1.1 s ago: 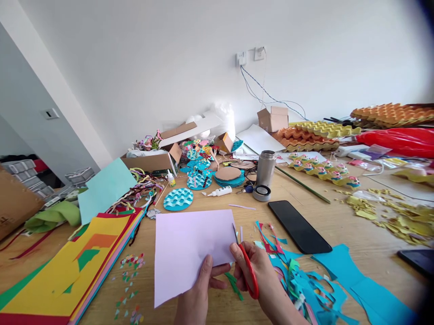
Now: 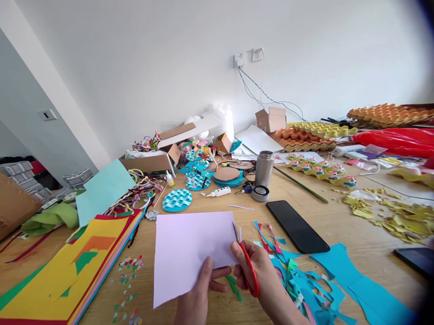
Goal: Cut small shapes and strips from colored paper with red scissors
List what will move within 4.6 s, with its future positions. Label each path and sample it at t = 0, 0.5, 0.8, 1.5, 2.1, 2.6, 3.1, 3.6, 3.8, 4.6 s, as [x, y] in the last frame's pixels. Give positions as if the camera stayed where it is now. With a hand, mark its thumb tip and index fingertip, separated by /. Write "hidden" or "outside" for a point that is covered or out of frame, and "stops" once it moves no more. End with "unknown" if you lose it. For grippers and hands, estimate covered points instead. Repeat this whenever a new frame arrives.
red-handled scissors: [248, 265] [248, 264] [249, 263] [250, 262] [250, 262] [251, 261] [252, 259] [252, 258] [252, 257] [277, 244]
lavender paper sheet: [193, 252] [193, 252] [195, 252] [196, 253] [196, 253] [197, 254] [198, 255] [200, 254] [199, 254] [166, 244]
left hand: [214, 257]/[214, 253] [214, 257]/[214, 253] [216, 258]/[216, 252] [216, 258]/[217, 253] [217, 259]/[217, 254] [218, 259]/[216, 253] [219, 259]/[219, 258] [219, 260]/[219, 258] [220, 260]/[221, 261] [192, 242]/[188, 238]
right hand: [225, 244]/[237, 258] [227, 242]/[238, 259] [226, 244]/[238, 258] [227, 242]/[238, 257] [228, 242]/[241, 256] [227, 240]/[240, 254] [229, 239]/[240, 254] [229, 238]/[240, 251] [229, 238]/[241, 252] [280, 223]/[269, 241]

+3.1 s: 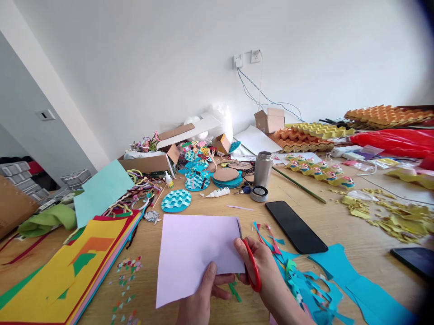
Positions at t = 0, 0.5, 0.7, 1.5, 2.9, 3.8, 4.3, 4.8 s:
red-handled scissors: [251, 260] [251, 258] [251, 258] [276, 245] [234, 279] stops
lavender paper sheet: [197, 255] [199, 255] [198, 255] [165, 245] [171, 249] stops
left hand: [218, 260]/[218, 259] [218, 261]/[218, 259] [219, 261]/[220, 262] [191, 243]/[187, 239] [196, 246]/[200, 243] [197, 248]/[201, 245] [198, 249]/[204, 246] [198, 249]/[207, 248]
right hand: [228, 240]/[239, 254] [228, 239]/[239, 252] [228, 239]/[240, 253] [279, 224]/[267, 241] [215, 257]/[225, 276] [214, 257]/[225, 274] stops

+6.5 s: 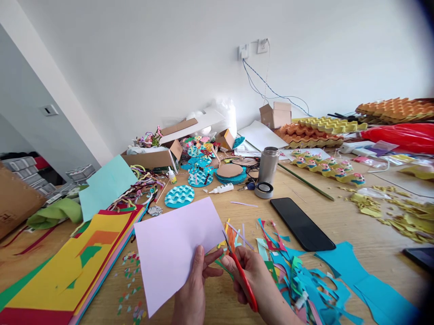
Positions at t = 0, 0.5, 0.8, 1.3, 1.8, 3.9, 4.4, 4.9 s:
red-handled scissors: [240, 273] [241, 270] [241, 270] [242, 268] [242, 268] [247, 267] stops
lavender paper sheet: [176, 247] [180, 247] [181, 247] [183, 247] [182, 247] hidden hidden [194, 249]
right hand: [218, 253]/[234, 268] [219, 251]/[232, 266] [219, 252]/[233, 266] [218, 253]/[233, 265] [221, 249]/[231, 265] [227, 244]/[233, 262] [226, 244]/[234, 263] [230, 242]/[235, 261]

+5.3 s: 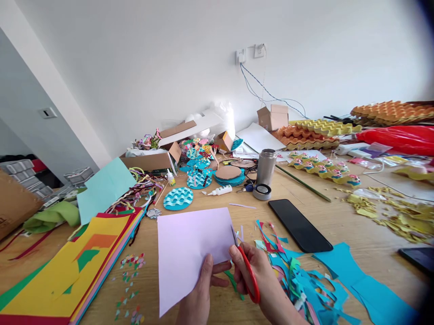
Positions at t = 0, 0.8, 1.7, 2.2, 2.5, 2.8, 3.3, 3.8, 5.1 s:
red-handled scissors: [247, 268] [248, 265] [249, 265] [249, 265] [251, 264] [252, 262] [254, 261] [254, 260] [256, 256]
lavender paper sheet: [193, 252] [195, 253] [196, 254] [196, 254] [197, 254] [199, 254] [201, 254] [202, 255] [193, 249]
left hand: [213, 253]/[213, 246] [214, 255]/[216, 249] [216, 254]/[219, 252] [217, 256]/[222, 254] [218, 255]/[222, 254] [218, 257]/[222, 255] [221, 258]/[227, 260] [223, 259]/[229, 259] [213, 254]/[216, 252]
right hand: [228, 243]/[235, 263] [228, 242]/[237, 261] [228, 242]/[238, 258] [228, 242]/[239, 257] [228, 242]/[239, 256] [228, 243]/[239, 255] [229, 241]/[239, 255] [230, 240]/[238, 254] [237, 232]/[242, 252]

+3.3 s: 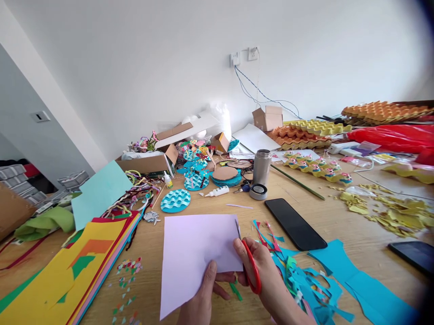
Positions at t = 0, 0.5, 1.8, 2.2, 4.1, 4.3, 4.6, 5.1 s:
red-handled scissors: [250, 261] [251, 260] [253, 256] [271, 244] [299, 239] [304, 238] [304, 235] [309, 234]
lavender paper sheet: [197, 256] [198, 257] [189, 252] [167, 241] [78, 261] [44, 260] [47, 286] [70, 282]
left hand: [218, 260]/[224, 261] [220, 260]/[226, 259] [210, 255]/[213, 254] [191, 244]/[195, 244] [115, 242]/[123, 234] [88, 242]/[98, 233] [55, 253]/[92, 240] [206, 228]/[206, 227]
right hand: [226, 242]/[236, 255] [227, 241]/[235, 255] [234, 232]/[239, 253] [267, 223]/[262, 238] [287, 216]/[287, 229] [297, 217]/[294, 229] [296, 216]/[292, 228] [301, 213]/[294, 225]

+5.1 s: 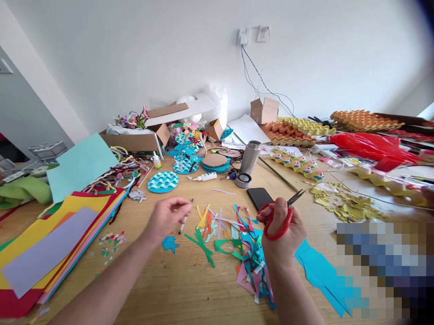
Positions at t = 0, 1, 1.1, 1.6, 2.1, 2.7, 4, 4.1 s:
red-handled scissors: [280, 217] [265, 214] [257, 215] [236, 222] [234, 223] [229, 227] [211, 247] [211, 247]
thin lavender paper strips: [220, 222] [221, 209] [219, 211] [217, 228] [215, 229] [209, 226] [198, 223] [198, 223]
left hand: [191, 208]/[191, 207] [220, 205]/[220, 207] [218, 207]/[217, 210] [220, 233]/[217, 234] [221, 237]/[216, 238] [215, 228]/[212, 231] [198, 213]/[198, 219] [199, 214]/[198, 219]
right hand: [278, 199]/[269, 209] [258, 197]/[256, 211] [247, 198]/[246, 208] [218, 217]/[224, 218] [217, 217]/[222, 220] [212, 220]/[218, 222] [197, 233]/[202, 244] [196, 235]/[202, 245]

